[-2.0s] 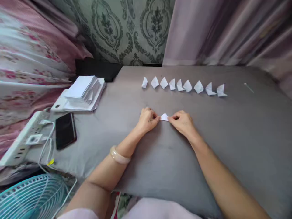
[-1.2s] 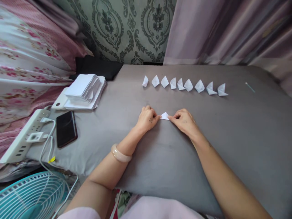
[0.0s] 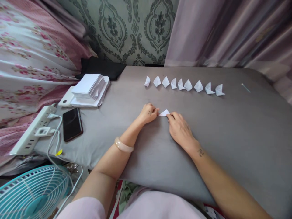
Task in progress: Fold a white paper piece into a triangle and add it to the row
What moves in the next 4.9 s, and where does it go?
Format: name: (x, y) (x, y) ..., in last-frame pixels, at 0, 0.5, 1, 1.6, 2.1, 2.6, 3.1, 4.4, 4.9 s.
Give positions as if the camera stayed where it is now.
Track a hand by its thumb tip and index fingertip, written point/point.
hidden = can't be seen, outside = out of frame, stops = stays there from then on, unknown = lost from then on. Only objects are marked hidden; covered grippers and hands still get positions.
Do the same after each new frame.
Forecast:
folded white paper piece: (165, 113) (165, 113) (166, 112) (167, 113) (173, 107) (170, 115) (169, 112) (168, 108) (168, 109)
left hand: (159, 110)/(158, 116) (160, 114)/(158, 116) (160, 114)/(158, 116) (164, 114)/(162, 114) (171, 110)/(165, 104) (172, 112)/(168, 113) (169, 111)/(166, 113) (168, 110)/(167, 110) (168, 110)/(167, 110)
right hand: (172, 121)/(165, 117) (170, 120)/(165, 115) (164, 123)/(164, 116) (168, 115)/(168, 112) (174, 109)/(171, 108) (174, 111)/(172, 110) (173, 109)/(169, 113) (174, 111)/(170, 109) (170, 111)/(171, 112)

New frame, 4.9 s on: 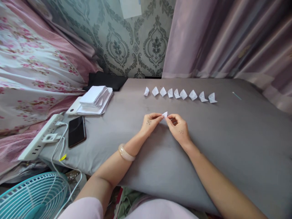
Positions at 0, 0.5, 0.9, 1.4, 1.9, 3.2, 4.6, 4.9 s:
left hand: (165, 116)/(164, 116) (165, 113)/(168, 117) (166, 117)/(165, 122) (168, 120)/(165, 119) (167, 117)/(166, 114) (166, 116)/(162, 117) (165, 120)/(167, 118) (164, 121)/(167, 119)
right hand: (166, 118)/(167, 118) (170, 116)/(167, 118) (171, 119)/(168, 122) (169, 119)/(169, 120) (167, 118)/(170, 115) (162, 119)/(162, 128) (168, 118)/(163, 117) (168, 119)/(164, 117)

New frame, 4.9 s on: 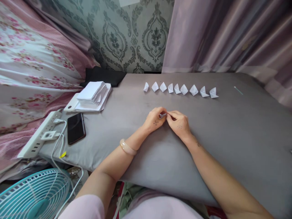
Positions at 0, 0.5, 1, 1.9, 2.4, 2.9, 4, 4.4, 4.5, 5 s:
folded white paper piece: (163, 115) (164, 116) (163, 117) (166, 117) (165, 116) (167, 115) (166, 116) (166, 118) (165, 118) (164, 121)
left hand: (165, 117)/(167, 115) (165, 118)/(168, 116) (165, 119)/(167, 117) (159, 118)/(164, 119) (161, 119)/(162, 119) (165, 118)/(163, 117) (164, 115)/(162, 114) (164, 115)/(162, 115) stops
right hand: (169, 114)/(164, 113) (169, 116)/(165, 114) (168, 116)/(165, 115) (173, 117)/(168, 114) (168, 120)/(169, 119) (169, 118)/(169, 119) (169, 117)/(168, 119) (169, 117)/(169, 121) (168, 117)/(169, 120) (166, 122)/(165, 124)

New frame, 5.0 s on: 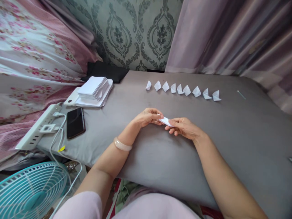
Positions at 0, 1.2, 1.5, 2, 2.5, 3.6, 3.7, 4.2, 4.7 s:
folded white paper piece: (166, 121) (165, 113) (166, 116) (164, 117) (163, 116) (166, 112) (168, 111) (167, 115) (166, 116)
left hand: (164, 118)/(162, 116) (166, 110)/(163, 112) (166, 112)/(163, 114) (162, 113)/(161, 114) (162, 112)/(161, 113) (167, 110)/(165, 114) (169, 112)/(166, 114) (167, 111)/(164, 109) (169, 113)/(165, 111)

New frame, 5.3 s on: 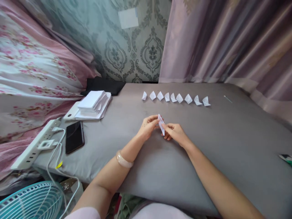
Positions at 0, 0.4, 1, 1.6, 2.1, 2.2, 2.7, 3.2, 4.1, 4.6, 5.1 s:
folded white paper piece: (161, 124) (161, 126) (162, 126) (163, 131) (162, 131) (162, 130) (164, 132) (161, 123) (163, 125) (164, 124) (162, 127)
left hand: (162, 120)/(162, 118) (163, 121)/(161, 119) (160, 124)/(163, 123) (162, 124)/(163, 126) (160, 125)/(161, 125) (160, 126)/(161, 125) (161, 126)/(163, 125) (157, 121)/(160, 119) (158, 124)/(160, 124) (162, 125)/(161, 122) (160, 127)/(161, 130)
right hand: (161, 125)/(162, 132) (160, 125)/(161, 133) (162, 127)/(162, 133) (163, 126)/(163, 128) (163, 126)/(162, 128) (164, 126)/(163, 128) (164, 127)/(163, 129) (163, 127)/(162, 128) (168, 126)/(166, 127) (167, 126)/(165, 126) (165, 127)/(164, 132)

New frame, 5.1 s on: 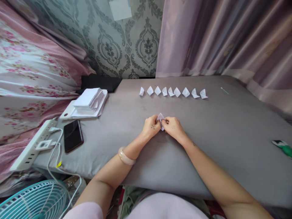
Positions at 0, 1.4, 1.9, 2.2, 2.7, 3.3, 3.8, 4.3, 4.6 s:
folded white paper piece: (161, 120) (160, 118) (160, 118) (161, 118) (161, 118) (158, 115) (159, 119) (155, 117) (153, 117)
left hand: (158, 121)/(160, 124) (158, 119)/(159, 121) (158, 118)/(158, 123) (159, 118)/(160, 121) (160, 120)/(160, 121) (158, 117)/(157, 116) (157, 115)/(158, 115) (153, 115)/(153, 115) (150, 114)/(152, 115)
right hand: (163, 120)/(162, 125) (162, 118)/(161, 122) (162, 118)/(161, 123) (162, 118)/(161, 121) (163, 117)/(161, 120) (161, 119)/(159, 122) (163, 122)/(161, 119) (159, 123)/(156, 124) (158, 123)/(155, 124)

